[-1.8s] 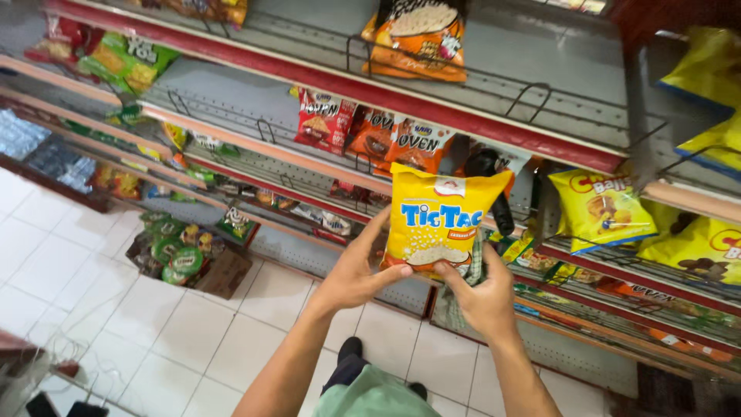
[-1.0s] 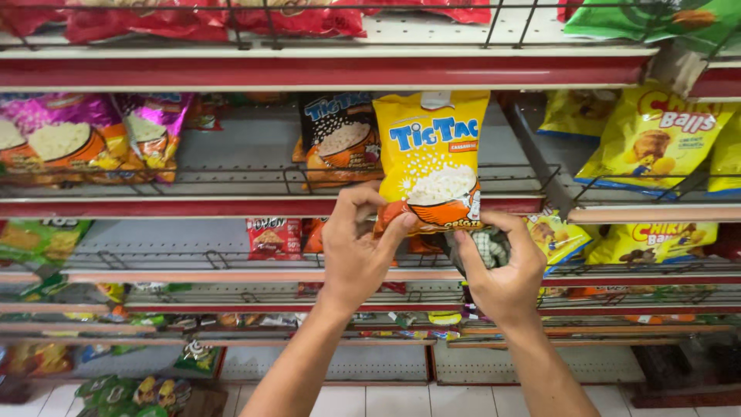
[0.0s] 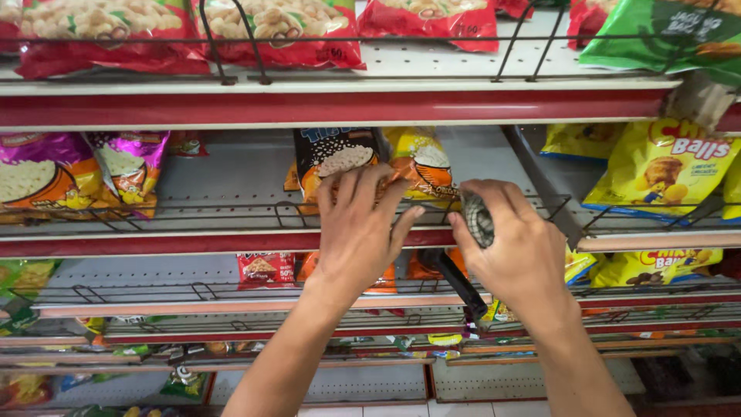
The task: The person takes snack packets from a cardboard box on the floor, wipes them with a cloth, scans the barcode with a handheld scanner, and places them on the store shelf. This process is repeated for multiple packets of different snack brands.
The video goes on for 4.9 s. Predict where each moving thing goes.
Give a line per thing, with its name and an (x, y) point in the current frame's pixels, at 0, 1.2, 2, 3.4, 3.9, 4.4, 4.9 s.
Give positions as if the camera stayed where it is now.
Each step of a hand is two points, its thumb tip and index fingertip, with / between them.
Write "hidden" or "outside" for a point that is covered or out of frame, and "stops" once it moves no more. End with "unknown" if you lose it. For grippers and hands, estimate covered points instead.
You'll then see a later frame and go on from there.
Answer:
black TicTac Mix snack packet: hidden hidden outside outside outside (562, 409) (501, 399)
green checked cloth: (477, 219) (663, 356) outside outside outside outside (561, 411)
left hand: (420, 213)/(405, 183) (604, 390)/(627, 344) outside outside outside (551, 408)/(556, 403) (520, 391)/(536, 390)
right hand: (454, 215)/(466, 187) (667, 376)/(694, 352) outside outside outside outside outside

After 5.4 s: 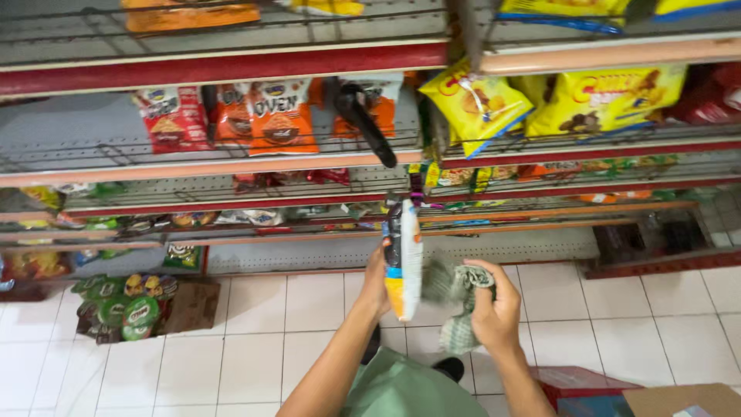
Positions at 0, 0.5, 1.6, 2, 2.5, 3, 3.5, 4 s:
black TicTac Mix snack packet: (402, 257) (366, 251) (295, 173) (191, 52) outside outside outside outside
green checked cloth: (459, 301) (420, 313) (354, 268) (289, 194) (203, 105) (216, 81) (247, 82) (219, 87)
left hand: (392, 240)/(409, 239) (332, 231)/(334, 220) (277, 227)/(250, 185) (173, 157)/(127, 121) (67, 52)/(41, 35) (78, 35)/(57, 17) (96, 43)/(65, 29) (107, 44)/(70, 26)
right hand: (478, 278)/(468, 261) (397, 287)/(402, 277) (335, 239)/(349, 211) (269, 142)/(285, 121) (174, 49)/(185, 26) (154, 51)/(169, 25) (163, 61)/(189, 33) (157, 67)/(166, 10)

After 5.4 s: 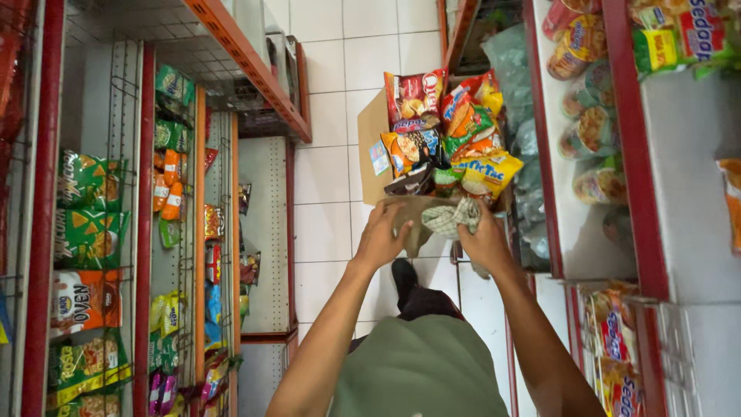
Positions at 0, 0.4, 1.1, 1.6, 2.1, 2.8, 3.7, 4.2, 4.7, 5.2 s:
black TicTac Mix snack packet: (411, 180) (425, 181) (441, 120) (401, 158) (367, 192) (347, 248) (324, 370) (299, 410) outside outside
green checked cloth: (452, 220) (446, 208) (442, 175) (429, 204) (394, 168) (387, 206) (323, 352) (339, 335) outside outside
left hand: (411, 224)/(405, 202) (414, 204)/(406, 181) (419, 203)/(398, 165) (403, 187)/(382, 165) (391, 204)/(372, 189) (349, 250)/(326, 242) (322, 337)/(332, 326) (293, 384)/(300, 363) outside outside
right hand: (460, 223)/(470, 200) (436, 181)/(451, 169) (436, 152)/(449, 148) (431, 164)/(430, 164) (401, 216)/(391, 181) (411, 215)/(392, 205) (366, 356)/(338, 357) (357, 328)/(339, 324) outside/(305, 414) outside

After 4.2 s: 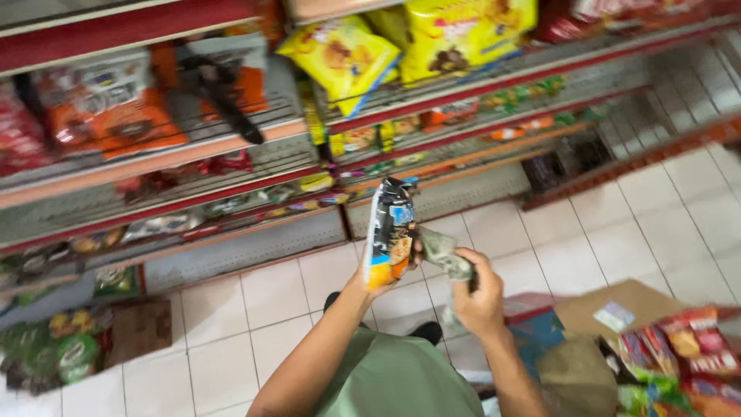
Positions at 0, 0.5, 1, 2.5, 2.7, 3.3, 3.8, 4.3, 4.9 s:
black TicTac Mix snack packet: (390, 234) (285, 238) (208, 192) (222, 184) (232, 183) (240, 180) (217, 178) (239, 193) (114, 167)
green checked cloth: (447, 257) (384, 269) (297, 204) (281, 284) (303, 299) (315, 321) (279, 260) (263, 273) (200, 251)
black handheld barcode scanner: (220, 96) (220, 96) (220, 96) (252, 207) (264, 219) (268, 240) (263, 179) (246, 181) (175, 203)
left hand: (390, 226)/(414, 228) (276, 255)/(276, 233) (214, 213)/(197, 199) (238, 233)/(225, 194) (250, 236)/(234, 188) (257, 231)/(238, 185) (224, 216)/(195, 193) (202, 236)/(191, 217) (87, 240)/(46, 223)
right hand: (458, 272)/(458, 255) (364, 235)/(382, 241) (278, 134)/(271, 158) (277, 251)/(282, 217) (291, 269)/(299, 270) (300, 291)/(308, 283) (274, 223)/(284, 216) (251, 233)/(256, 203) (199, 232)/(196, 208)

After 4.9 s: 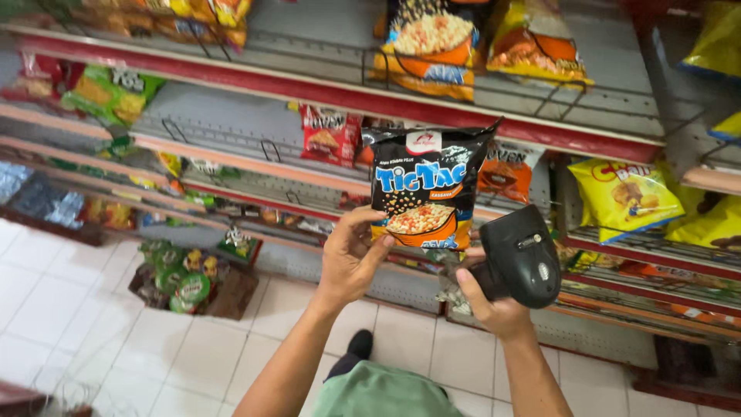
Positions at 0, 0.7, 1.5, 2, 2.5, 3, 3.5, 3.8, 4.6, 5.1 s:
black TicTac Mix snack packet: (426, 189) (429, 40) (421, 44) (411, 47) (416, 35) hidden hidden hidden hidden hidden
green checked cloth: (455, 290) (425, 200) (516, 169) (522, 170) (554, 299) outside outside outside outside outside
black handheld barcode scanner: (516, 261) (500, 136) (461, 81) (439, 86) (693, 316) outside outside outside outside outside
left hand: (391, 240)/(381, 215) (364, 97)/(362, 68) (381, 97)/(377, 60) (383, 101)/(380, 52) (513, 315)/(534, 277) outside outside outside outside outside
right hand: (462, 273)/(473, 253) (439, 164)/(457, 143) (427, 122)/(449, 83) (429, 135)/(458, 86) (591, 291)/(644, 273) outside outside outside outside outside

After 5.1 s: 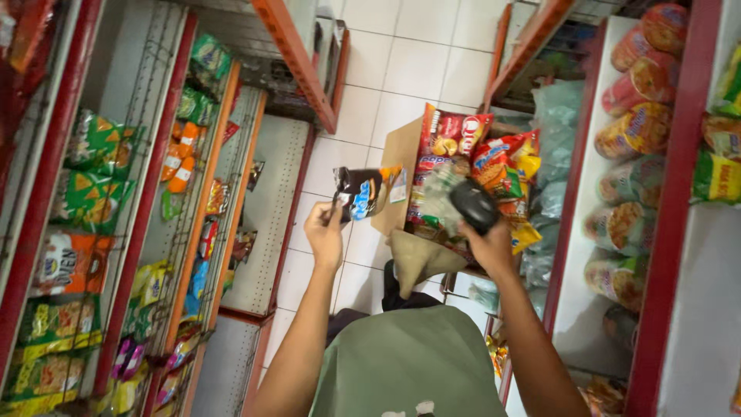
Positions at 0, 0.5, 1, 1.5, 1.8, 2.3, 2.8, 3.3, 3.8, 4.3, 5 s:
dark brown TicTac snack packet: (367, 192) (379, 218) (383, 218) (371, 210) (376, 231) (372, 231) (335, 218) (318, 238) (256, 334) outside outside
green checked cloth: (440, 197) (425, 191) (423, 186) (437, 192) (390, 197) (411, 219) (377, 246) (322, 279) (268, 342) outside outside
black handheld barcode scanner: (474, 208) (442, 171) (445, 172) (446, 180) (447, 185) (448, 196) (448, 196) (448, 196) (448, 196) hidden hidden
left hand: (339, 205)/(341, 208) (344, 220)/(348, 224) (348, 221)/(361, 221) (346, 226)/(364, 225) (362, 230)/(377, 229) (330, 226)/(346, 227) (355, 237)/(330, 224) (344, 272)/(324, 253) (271, 361)/(267, 339) outside outside
right hand: (460, 224)/(468, 213) (439, 185)/(458, 165) (429, 206)/(439, 189) (454, 191)/(455, 186) (383, 241)/(370, 213) (396, 236)/(388, 209) (375, 247)/(373, 235) (336, 292)/(309, 277) (280, 325)/(251, 334) outside outside

